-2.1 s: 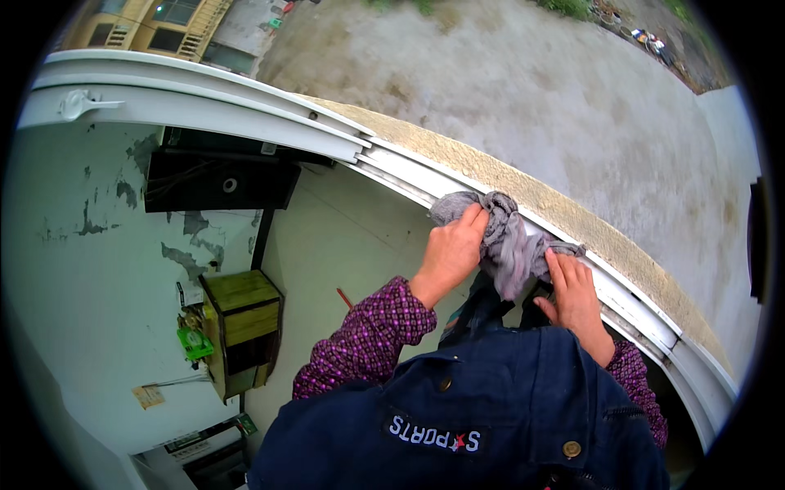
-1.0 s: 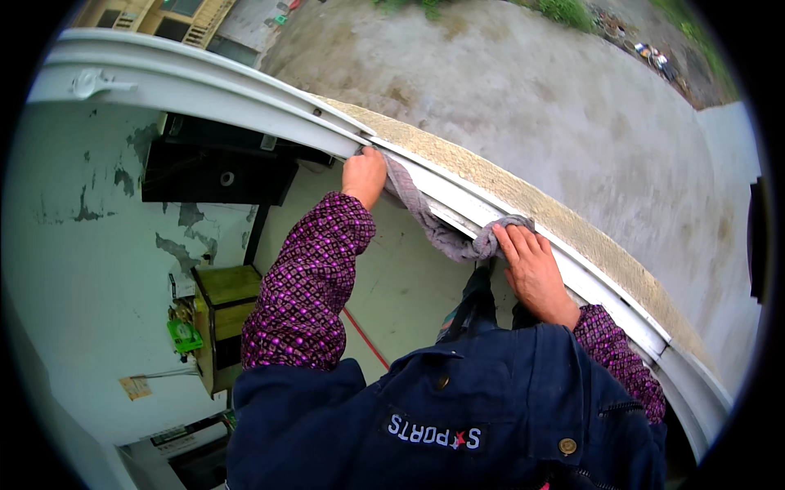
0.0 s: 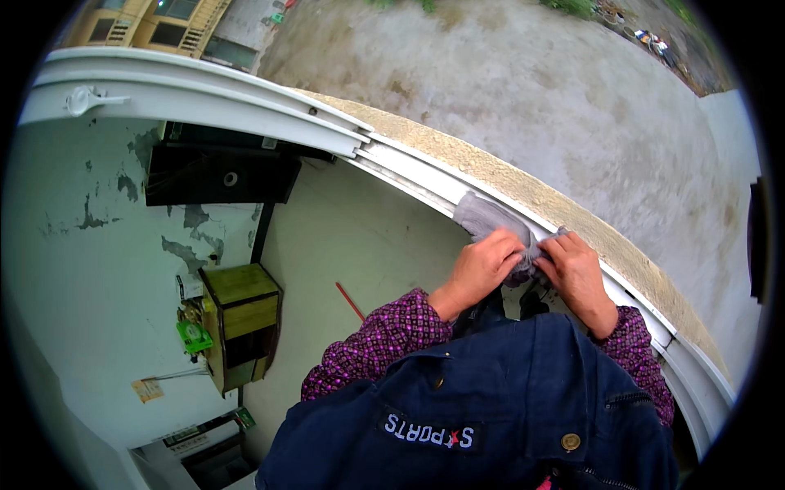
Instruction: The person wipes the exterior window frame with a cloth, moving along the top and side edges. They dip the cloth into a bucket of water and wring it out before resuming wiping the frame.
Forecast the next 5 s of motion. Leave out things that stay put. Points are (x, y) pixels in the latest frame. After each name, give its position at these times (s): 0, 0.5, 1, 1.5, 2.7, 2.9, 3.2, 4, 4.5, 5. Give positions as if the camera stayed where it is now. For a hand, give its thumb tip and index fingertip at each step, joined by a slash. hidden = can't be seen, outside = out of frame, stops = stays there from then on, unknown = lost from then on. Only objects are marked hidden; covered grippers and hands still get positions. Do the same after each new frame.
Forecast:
gray cleaning cloth: (503, 227) (446, 227) (459, 204) (485, 217) (496, 228) (446, 203) (416, 189) (622, 313) (628, 371) outside
left hand: (513, 254)/(518, 245) (306, 211)/(316, 208) (370, 175)/(362, 156) (404, 189)/(409, 166) (455, 222)/(459, 211) (392, 187)/(395, 177) (361, 178)/(365, 161) (602, 335)/(611, 323) (584, 346)/(609, 325) (592, 438)/(646, 415)
right hand: (540, 262)/(544, 248) (622, 276)/(619, 281) (571, 291)/(586, 266) (556, 294)/(548, 263) (530, 304)/(535, 269) (475, 267)/(464, 235) (441, 239)/(437, 212) (630, 349)/(634, 339) (679, 414)/(680, 396) unknown

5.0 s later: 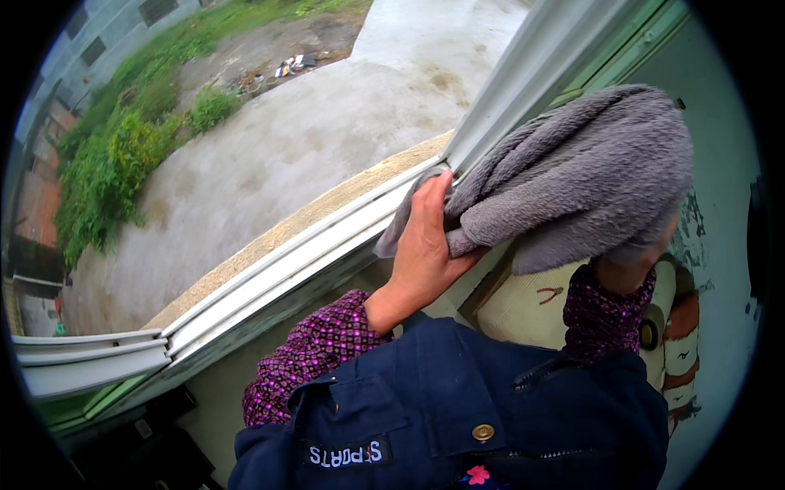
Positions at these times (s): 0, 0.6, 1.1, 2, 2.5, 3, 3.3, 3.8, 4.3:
gray cleaning cloth: (552, 184) (454, 235) (451, 268) (394, 276) (361, 263) (350, 251) (377, 248) (386, 228) (397, 258)
left hand: (480, 242)/(457, 178) (460, 221)/(473, 217) (442, 294)/(438, 281) (291, 356)/(286, 345) (278, 318)/(275, 306) (260, 302)/(258, 294) (266, 291)/(267, 284) (284, 279)/(286, 272) (340, 309)/(341, 302)
right hand: (653, 165)/(633, 137) (520, 207)/(519, 196) (490, 220)/(482, 215) (514, 209)/(505, 213) (452, 200)/(455, 180) (461, 188)/(463, 186) (502, 210)/(497, 209) (467, 208)/(472, 192) (482, 198)/(484, 197)

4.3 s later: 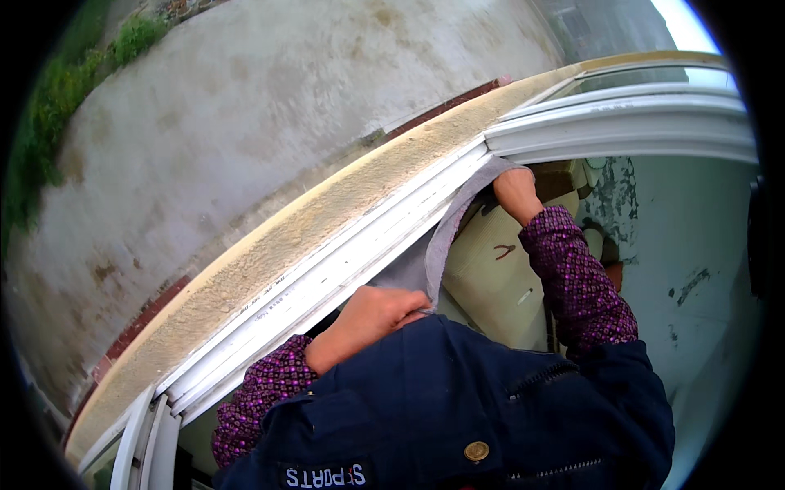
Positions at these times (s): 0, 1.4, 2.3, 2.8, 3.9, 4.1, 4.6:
gray cleaning cloth: (435, 243) (450, 238) (437, 235) (455, 230) (462, 219) (465, 227) (436, 221)
left hand: (425, 322)/(419, 312) (423, 320)/(423, 308) (434, 310)/(433, 302) (451, 307)/(448, 300) (474, 303)/(472, 295) (487, 307)/(485, 299) (481, 313)/(482, 305)
right hand: (499, 179)/(499, 177) (487, 181)/(487, 187) (477, 195)/(477, 196) (481, 179)/(481, 176) (497, 177)/(499, 179) (486, 174)/(486, 175) (458, 208)/(459, 203)

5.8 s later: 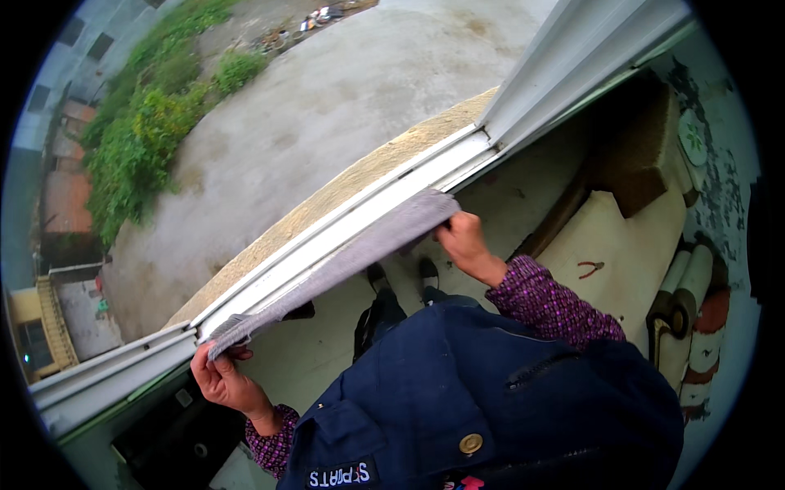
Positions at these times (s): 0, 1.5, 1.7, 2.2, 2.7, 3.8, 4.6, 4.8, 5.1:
gray cleaning cloth: (343, 263) (314, 296) (375, 301) (378, 284) (379, 270) (374, 235) (517, 207) (516, 202) (450, 216)
left hand: (215, 353)/(212, 342) (315, 314)/(297, 293) (321, 327)/(313, 315) (303, 339)/(298, 337) (270, 343)/(272, 330) (367, 276)/(349, 234) (496, 182)/(495, 149) (485, 198)/(489, 174) (370, 229)/(353, 220)
right hand: (434, 223)/(435, 217) (329, 289)/(329, 286) (416, 247)/(398, 246) (486, 242)/(490, 235) (507, 205)/(506, 194) (409, 236)/(405, 222) (551, 240)/(557, 234) (578, 215)/(588, 215) (588, 198)/(597, 200)

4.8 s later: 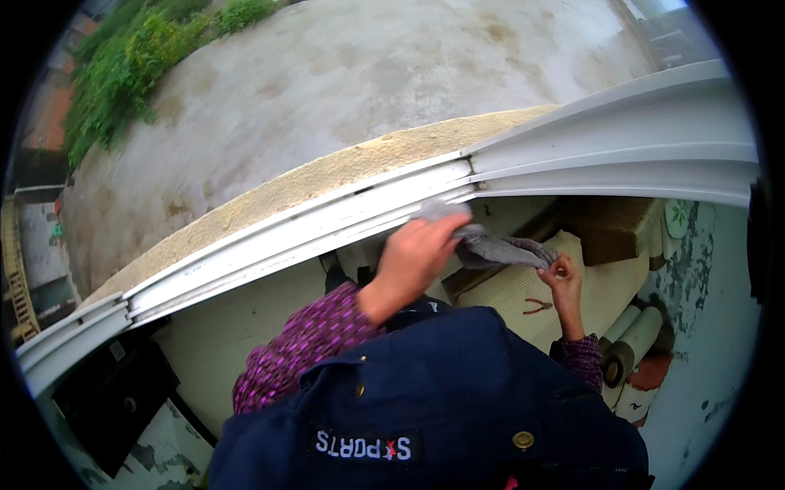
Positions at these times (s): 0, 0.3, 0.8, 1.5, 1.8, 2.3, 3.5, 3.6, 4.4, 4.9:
gray cleaning cloth: (481, 245) (400, 261) (362, 275) (431, 197) (433, 188) (450, 188) (454, 218) (455, 219) (433, 215) (450, 203)
left hand: (448, 240)/(460, 217) (302, 270)/(285, 256) (348, 276)/(343, 272) (452, 220)/(452, 199) (453, 225)/(457, 188) (455, 218)/(458, 184) (453, 202)/(449, 185) (449, 194)/(442, 183) (432, 203)/(430, 183) (440, 173)/(433, 161)
right hand: (541, 270)/(552, 274) (558, 268)/(568, 271) (497, 378)/(517, 349) (499, 300)/(509, 291) (499, 290)/(508, 282) (483, 290)/(495, 281) (452, 295)/(448, 296) (453, 293)/(448, 294) (436, 304)/(431, 301) (458, 292)/(455, 285)

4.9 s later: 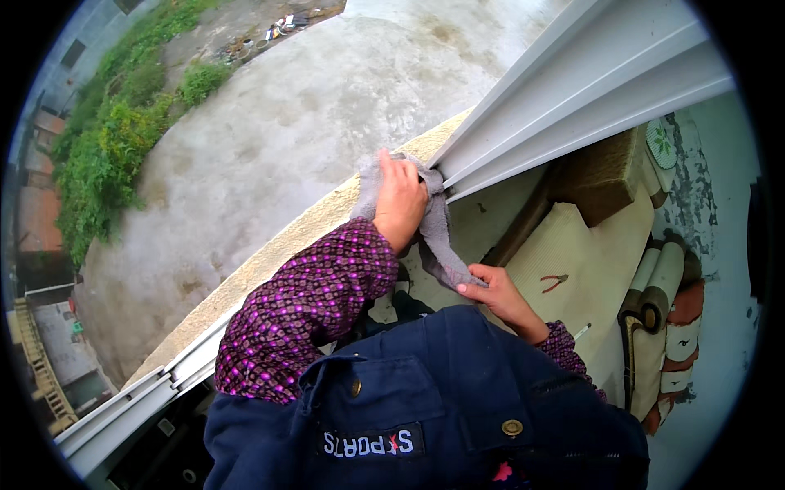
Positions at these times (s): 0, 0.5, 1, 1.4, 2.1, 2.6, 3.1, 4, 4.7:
gray cleaning cloth: (429, 214) (430, 221) (430, 224) (441, 222) (438, 219) (444, 227) (438, 230) (439, 229) (427, 229)
left hand: (414, 191)/(404, 183) (409, 198)/(407, 191) (417, 197)/(420, 182) (429, 196)/(426, 177) (429, 204)/(420, 192) (438, 212)/(429, 189) (445, 218)/(419, 189) (438, 217)/(417, 191) (416, 230)/(402, 205)
right hand: (458, 289)/(455, 285) (454, 296)/(450, 294) (454, 296)/(451, 293) (455, 300)/(451, 295) (442, 297)/(439, 295) (445, 296)/(444, 298) stops

